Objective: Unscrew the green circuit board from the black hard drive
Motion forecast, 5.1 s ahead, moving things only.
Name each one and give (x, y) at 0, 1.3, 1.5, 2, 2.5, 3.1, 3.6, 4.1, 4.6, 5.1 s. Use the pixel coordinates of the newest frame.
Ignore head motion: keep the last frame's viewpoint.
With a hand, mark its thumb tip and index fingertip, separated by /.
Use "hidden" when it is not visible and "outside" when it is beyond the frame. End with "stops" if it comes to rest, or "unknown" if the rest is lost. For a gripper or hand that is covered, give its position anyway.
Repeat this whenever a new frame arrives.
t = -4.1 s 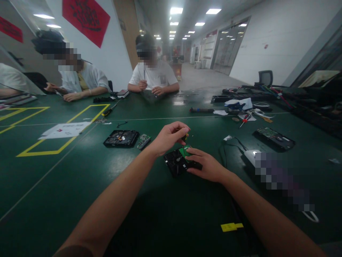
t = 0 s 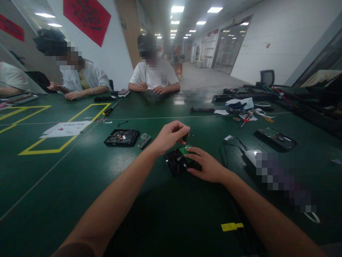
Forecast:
left hand: (190, 128)/(187, 131) (189, 128)/(189, 127) (190, 130)/(188, 128) (190, 130)/(190, 129) (189, 129)/(190, 128) (191, 130)/(191, 130) (190, 129)/(191, 129) (190, 130)/(190, 129) (191, 132)/(193, 131) (193, 133)/(194, 132)
right hand: (190, 170)/(184, 156) (198, 150)/(195, 150) (199, 148)/(202, 149) (198, 152)/(203, 156) (202, 146)/(203, 153) (199, 147)/(198, 144) (194, 164)/(196, 138) (194, 171)/(187, 137) (195, 172)/(190, 140) unknown

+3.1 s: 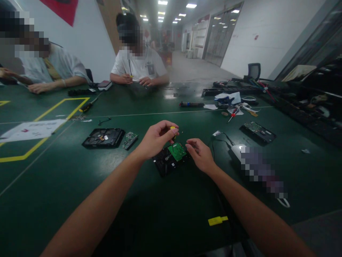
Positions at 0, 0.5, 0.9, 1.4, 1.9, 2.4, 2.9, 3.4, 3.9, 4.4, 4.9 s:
left hand: (178, 130)/(178, 129) (177, 128)/(178, 128) (176, 129)/(177, 129) (178, 132)/(179, 131) (180, 134)/(181, 132) (180, 133)/(180, 133) (181, 138)/(175, 135) (178, 133)/(183, 127) (178, 130)/(181, 129) (178, 132)/(181, 131) (177, 130)/(179, 129)
right hand: (187, 145)/(187, 142) (183, 163)/(185, 136) (183, 169)/(175, 135) (184, 170)/(179, 138) unknown

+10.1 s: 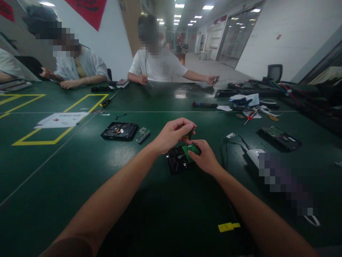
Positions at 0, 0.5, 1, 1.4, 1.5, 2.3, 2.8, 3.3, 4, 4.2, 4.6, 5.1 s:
left hand: (194, 126)/(195, 129) (197, 127)/(195, 128) (196, 127)/(197, 129) (196, 127)/(195, 126) (194, 125)/(198, 125) (194, 125)/(198, 126) (192, 125)/(194, 128) (191, 125)/(198, 125) (196, 129)/(195, 127) (196, 129)/(196, 127) (197, 128)/(201, 129) (199, 134)/(195, 127)

